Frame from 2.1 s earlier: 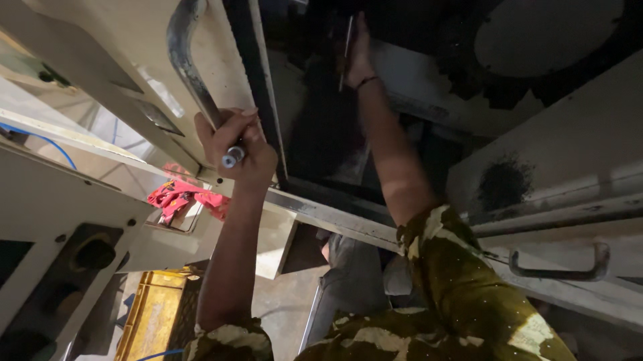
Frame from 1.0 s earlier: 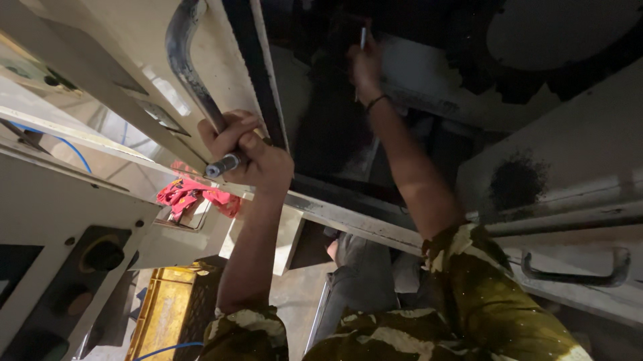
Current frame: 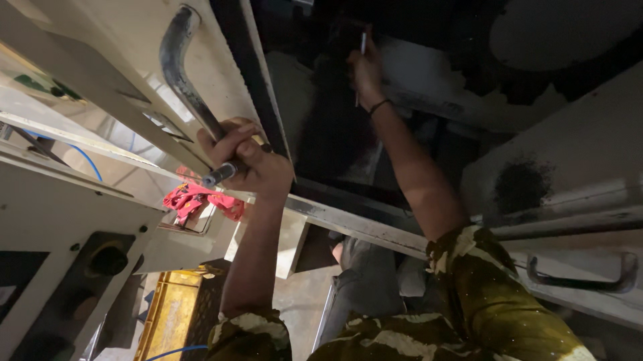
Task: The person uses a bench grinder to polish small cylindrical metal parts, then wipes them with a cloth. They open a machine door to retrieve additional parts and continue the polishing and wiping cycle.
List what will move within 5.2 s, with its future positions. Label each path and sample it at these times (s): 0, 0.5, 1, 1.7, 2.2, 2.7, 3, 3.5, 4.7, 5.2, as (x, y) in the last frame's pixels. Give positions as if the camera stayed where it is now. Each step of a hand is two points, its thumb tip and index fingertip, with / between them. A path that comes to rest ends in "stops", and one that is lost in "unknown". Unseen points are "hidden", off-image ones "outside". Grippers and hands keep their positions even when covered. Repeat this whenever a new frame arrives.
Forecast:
sliding machine door with long handle: (151, 85) (162, 78) (152, 124) (315, 156) (351, 189) (357, 203) (467, 217) stops
sliding machine door with short handle: (573, 246) (573, 246) (573, 246) outside outside outside outside outside outside outside
cylindrical steel pin: (222, 173) (228, 165) (177, 155) (396, 232) (480, 258) (441, 263) (378, 326) (521, 260) (635, 208) (573, 166)
cylindrical steel pin: (361, 65) (379, 64) (534, 227) (581, 301) (533, 270) outside outside outside outside outside
left hand: (245, 145)/(246, 130) (251, 140)/(257, 127) (208, 144)/(211, 133) (431, 229)/(432, 215) (515, 259)/(523, 245) (476, 275)/(484, 244) (429, 338)/(421, 293) (515, 278)/(503, 252) (629, 194)/outside (579, 170)/(596, 128)
right hand: (353, 59)/(362, 28) (373, 67)/(384, 43) (499, 208)/(501, 185) (559, 284)/(548, 265) (514, 272)/(499, 269) outside/(625, 290) outside outside outside outside

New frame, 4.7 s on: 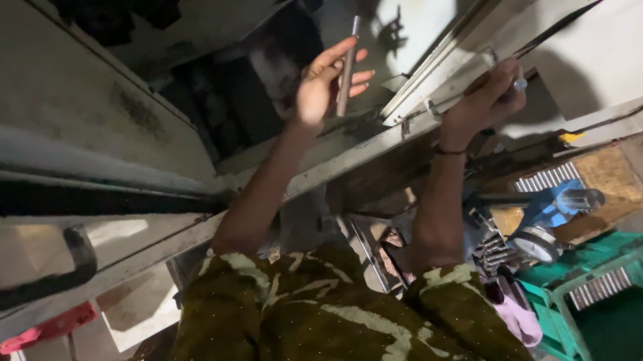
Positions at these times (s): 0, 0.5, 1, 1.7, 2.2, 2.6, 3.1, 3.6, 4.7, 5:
sliding machine door with short handle: (497, 45) (492, 41) (503, 44) outside (522, 10) (521, 16) (523, 14) (522, 11) (519, 2) outside
cylindrical steel pin: (348, 68) (286, 50) (268, 3) outside outside hidden hidden hidden hidden hidden
cylindrical steel pin: (516, 84) (518, 83) (513, 94) (493, 93) (492, 93) (500, 94) (500, 93) (505, 89) (504, 80) (503, 81)
left hand: (339, 59)/(352, 39) (290, 52)/(281, 5) outside/(287, 4) outside outside outside outside outside outside outside
right hand: (509, 69)/(491, 72) (512, 70)/(511, 66) (508, 73)/(492, 78) (489, 68)/(472, 87) (489, 71)/(470, 89) (496, 71)/(478, 86) (498, 72)/(478, 86) (502, 69)/(482, 86) (500, 62)/(481, 77) (501, 59)/(480, 78)

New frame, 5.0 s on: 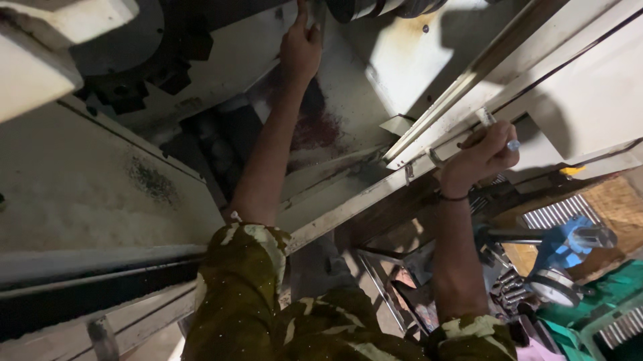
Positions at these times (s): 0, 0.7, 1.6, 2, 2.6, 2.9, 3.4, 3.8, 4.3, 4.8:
sliding machine door with long handle: (85, 321) (85, 321) outside outside outside outside outside stops
sliding machine door with short handle: (522, 65) (531, 55) (411, 141) (304, 241) (187, 300) (141, 319) (42, 347) stops
cylindrical steel pin: (511, 145) (500, 137) (325, 224) (221, 304) (167, 345) (135, 350) outside outside outside outside
cylindrical steel pin: (318, 18) (317, 17) hidden hidden hidden hidden hidden hidden outside outside
left hand: (315, 26)/outside (321, 20)/outside outside outside outside outside outside outside outside outside
right hand: (508, 124)/(486, 141) (498, 119)/(480, 122) (308, 205)/(304, 215) (191, 296)/(208, 289) (127, 336)/(144, 327) (107, 343)/(127, 321) outside outside outside outside

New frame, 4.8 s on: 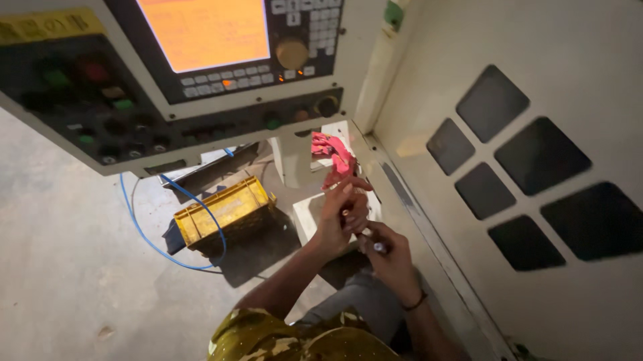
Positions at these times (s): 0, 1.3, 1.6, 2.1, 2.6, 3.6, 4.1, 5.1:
cylindrical steel pin: (376, 245) outside outside outside outside outside outside outside
cylindrical steel pin: (348, 214) outside outside outside outside outside outside outside
left hand: (348, 186)/(367, 191) outside outside outside outside outside outside outside
right hand: (362, 239)/(359, 229) outside outside outside outside outside outside outside

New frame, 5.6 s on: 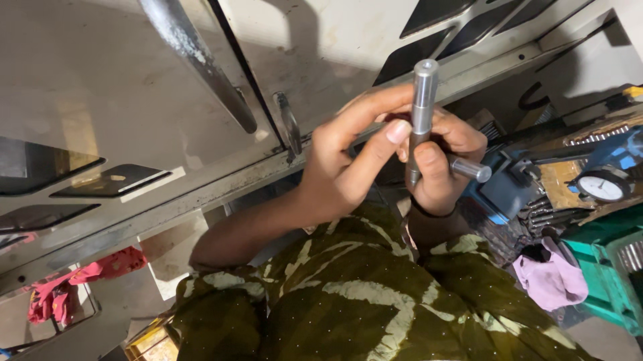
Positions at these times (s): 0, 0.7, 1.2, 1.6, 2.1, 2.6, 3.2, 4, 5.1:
cylindrical steel pin: (460, 166) (452, 168) (453, 164) (458, 155) (451, 126) (454, 128) (459, 134) (456, 136) (446, 155)
cylindrical steel pin: (420, 124) (414, 125) (415, 122) (416, 122) (421, 128) (420, 127) (416, 128) (413, 129) (395, 137)
left hand: (400, 131)/(410, 92) (397, 133)/(397, 78) (391, 126)/(393, 83) (388, 119)/(386, 84) (387, 117)/(382, 83) (395, 137)/(379, 87) (389, 130)/(372, 65) (392, 132)/(380, 84) (387, 148)/(372, 92)
right hand: (428, 151)/(406, 125) (417, 146)/(401, 132) (425, 145)/(400, 129) (437, 140)/(402, 131) (442, 125)/(413, 162) (440, 125)/(402, 151) (441, 129)/(400, 154) (436, 133)/(398, 154) (409, 156)/(389, 150)

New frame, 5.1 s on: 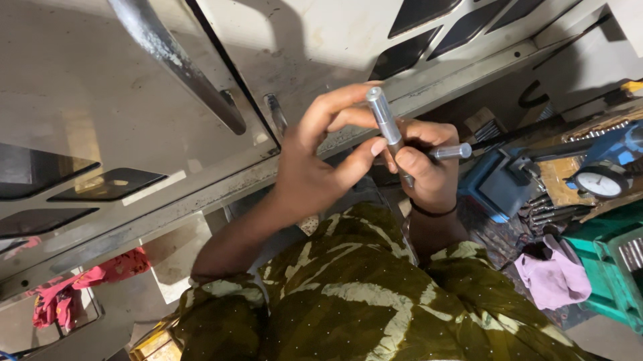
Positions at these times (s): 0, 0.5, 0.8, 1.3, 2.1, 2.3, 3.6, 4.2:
cylindrical steel pin: (442, 153) (435, 161) (433, 167) (427, 182) (431, 187) (441, 183) (431, 188) (440, 182)
cylindrical steel pin: (391, 137) (388, 138) (386, 139) (384, 142) (386, 167) (390, 163) (376, 152) (392, 147)
left hand: (383, 148)/(367, 93) (378, 147)/(364, 95) (377, 145)/(361, 97) (374, 146)/(360, 106) (381, 171)/(369, 137) (376, 168)/(370, 125) (371, 152)/(357, 106) (377, 157)/(376, 140)
right hand: (405, 155)/(386, 150) (389, 158)/(385, 139) (380, 160)/(392, 138) (373, 153)/(395, 134) (391, 183)/(395, 153) (399, 178)/(397, 156) (379, 166)/(398, 144) (392, 163)/(407, 142)

